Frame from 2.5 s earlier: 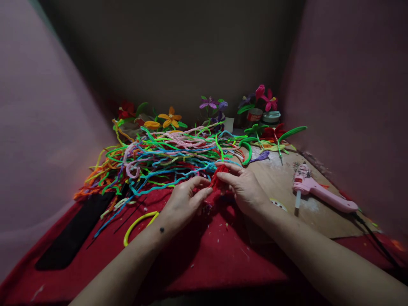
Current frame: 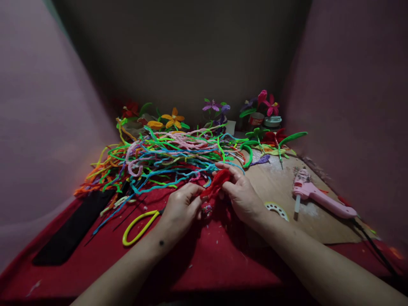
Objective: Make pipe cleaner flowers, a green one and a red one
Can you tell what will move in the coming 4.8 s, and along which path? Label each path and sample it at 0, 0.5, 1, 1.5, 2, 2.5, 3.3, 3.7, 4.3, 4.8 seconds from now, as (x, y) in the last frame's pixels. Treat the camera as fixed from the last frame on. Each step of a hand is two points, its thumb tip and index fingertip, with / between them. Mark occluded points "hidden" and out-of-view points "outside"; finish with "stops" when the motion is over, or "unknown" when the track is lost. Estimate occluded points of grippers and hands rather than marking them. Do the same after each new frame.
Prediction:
left hand: (206, 196)/(208, 200) (209, 194)/(203, 200) (213, 197)/(205, 202) (208, 196)/(213, 197) (202, 201)/(213, 194) (212, 194)/(207, 197) (213, 194)/(210, 199) (211, 197)/(211, 201) (217, 194)/(214, 197) (216, 191)/(213, 201)
right hand: (221, 187)/(217, 165) (220, 191)/(214, 161) (217, 191)/(213, 161) (216, 188)/(215, 162) (218, 192)/(216, 179) (218, 192)/(219, 179) (220, 193)/(216, 173) (213, 181)/(214, 175) (214, 179)/(215, 174) (215, 177)/(215, 173)

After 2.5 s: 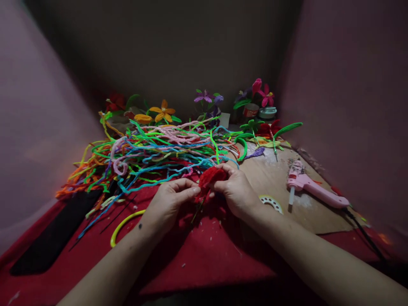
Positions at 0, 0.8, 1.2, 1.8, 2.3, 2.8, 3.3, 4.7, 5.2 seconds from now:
left hand: (204, 190)/(200, 194) (206, 191)/(202, 196) (203, 194)/(203, 198) (209, 191)/(206, 194) (208, 188)/(206, 198) (210, 187)/(209, 197) (208, 188)/(209, 198) (205, 188)/(202, 202) (202, 188)/(205, 197)
right hand: (210, 188)/(212, 175) (212, 190)/(208, 169) (205, 177)/(206, 171) (206, 176)/(207, 170) (207, 173)/(207, 169) (208, 173)/(209, 169) (204, 181)/(207, 176) (202, 184)/(201, 165) (204, 183)/(203, 161)

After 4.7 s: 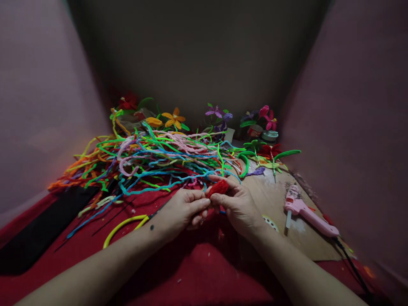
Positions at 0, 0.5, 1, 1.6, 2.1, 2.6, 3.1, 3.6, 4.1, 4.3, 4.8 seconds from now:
red pipe cleaner flower on a thin stem: (218, 189) (219, 189) (222, 184) (202, 157) (182, 155) (182, 158) (185, 157) (183, 158) (185, 158) (188, 160) (191, 162)
left hand: (213, 202)/(208, 214) (210, 200)/(211, 209) (219, 199)/(216, 210) (209, 170)/(211, 172) (199, 165)/(199, 167) (195, 168)/(198, 167) (197, 169)/(200, 166) (195, 171)/(197, 169) (196, 172)/(196, 169) (198, 173)/(198, 170) (200, 175)/(201, 171)
right hand: (212, 197)/(211, 178) (215, 197)/(214, 175) (226, 183)/(222, 175) (209, 201)/(206, 198) (209, 198)/(214, 206) (213, 199)/(217, 212) (213, 201)/(218, 213) (212, 202)/(218, 212) (212, 203)/(218, 212) (213, 202)/(217, 211) (208, 206)/(209, 218)

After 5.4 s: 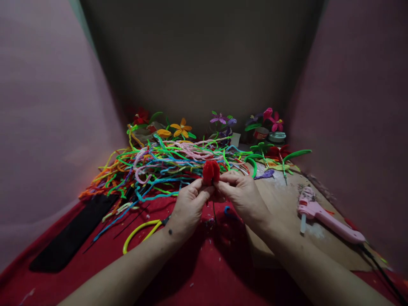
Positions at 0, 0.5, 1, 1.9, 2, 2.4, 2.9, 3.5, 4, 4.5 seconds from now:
red pipe cleaner flower on a thin stem: (211, 173) (211, 176) (214, 174) (225, 175) (225, 175) (232, 172) (236, 172) (231, 178) (231, 181) (233, 183)
left hand: (217, 187)/(221, 180) (217, 191)/(224, 192) (213, 193)/(218, 197) (212, 191)/(221, 196) (211, 190)/(222, 195) (224, 182)/(228, 173) (223, 189)/(232, 177) (219, 186)/(223, 186) (220, 191)/(226, 190) (221, 193)/(225, 194)
right hand: (215, 182)/(211, 188) (218, 185)/(215, 196) (221, 185)/(219, 200) (222, 187)/(219, 198) (222, 187)/(219, 197) (222, 184)/(218, 187) (227, 182)/(226, 192) (234, 187)/(235, 158) (233, 185)/(234, 173) (233, 186)/(235, 176)

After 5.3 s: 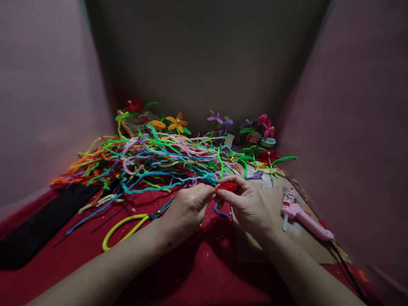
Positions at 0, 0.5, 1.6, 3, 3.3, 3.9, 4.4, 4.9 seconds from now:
red pipe cleaner flower on a thin stem: (226, 188) (225, 190) (220, 183) (219, 191) (219, 192) (221, 193) (216, 178) (213, 174)
green tape roll with white perforated core: (278, 236) (278, 236) (278, 236) (278, 236) (278, 236) (278, 236) (278, 236) (265, 234)
left hand: (211, 197)/(217, 203) (208, 205)/(212, 203) (211, 196)/(215, 198) (204, 202)/(214, 200) (205, 202)/(217, 201) (212, 203)/(215, 210) (212, 188)/(201, 198) (213, 185)/(208, 193)
right hand: (219, 191)/(221, 184) (217, 194)/(219, 186) (220, 195)/(224, 173) (222, 187)/(220, 186) (224, 185)/(219, 183) (225, 186)/(220, 188) (258, 198)/(250, 187) (263, 236)/(252, 207)

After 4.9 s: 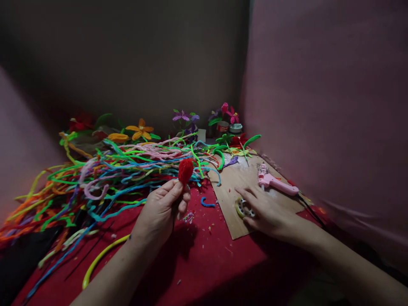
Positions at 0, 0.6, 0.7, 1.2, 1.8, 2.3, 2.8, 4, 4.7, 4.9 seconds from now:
red pipe cleaner flower on a thin stem: (186, 172) (176, 168) (174, 167) (173, 166) (174, 170) (188, 175) (191, 177) (193, 179) stops
green tape roll with white perforated core: (245, 209) (199, 191) (194, 191) (199, 191) (197, 182) hidden hidden (195, 212) (199, 212) (198, 214)
left hand: (187, 182)/(186, 191) (178, 180)/(187, 180) (177, 179)/(184, 179) (176, 181)/(180, 181) (178, 180)/(183, 184) (188, 186)/(186, 198) (189, 186)/(186, 199) (187, 187)/(196, 200) (190, 195)/(190, 205) (189, 196)/(189, 209)
right hand: (247, 212)/(233, 190) (208, 201)/(200, 169) (203, 200)/(195, 169) (208, 196)/(193, 190) (203, 189)/(204, 194) (190, 189)/(197, 194) (190, 191)/(188, 192) (188, 194)/(187, 192) (189, 196)/(185, 192) (186, 199)/(186, 196)

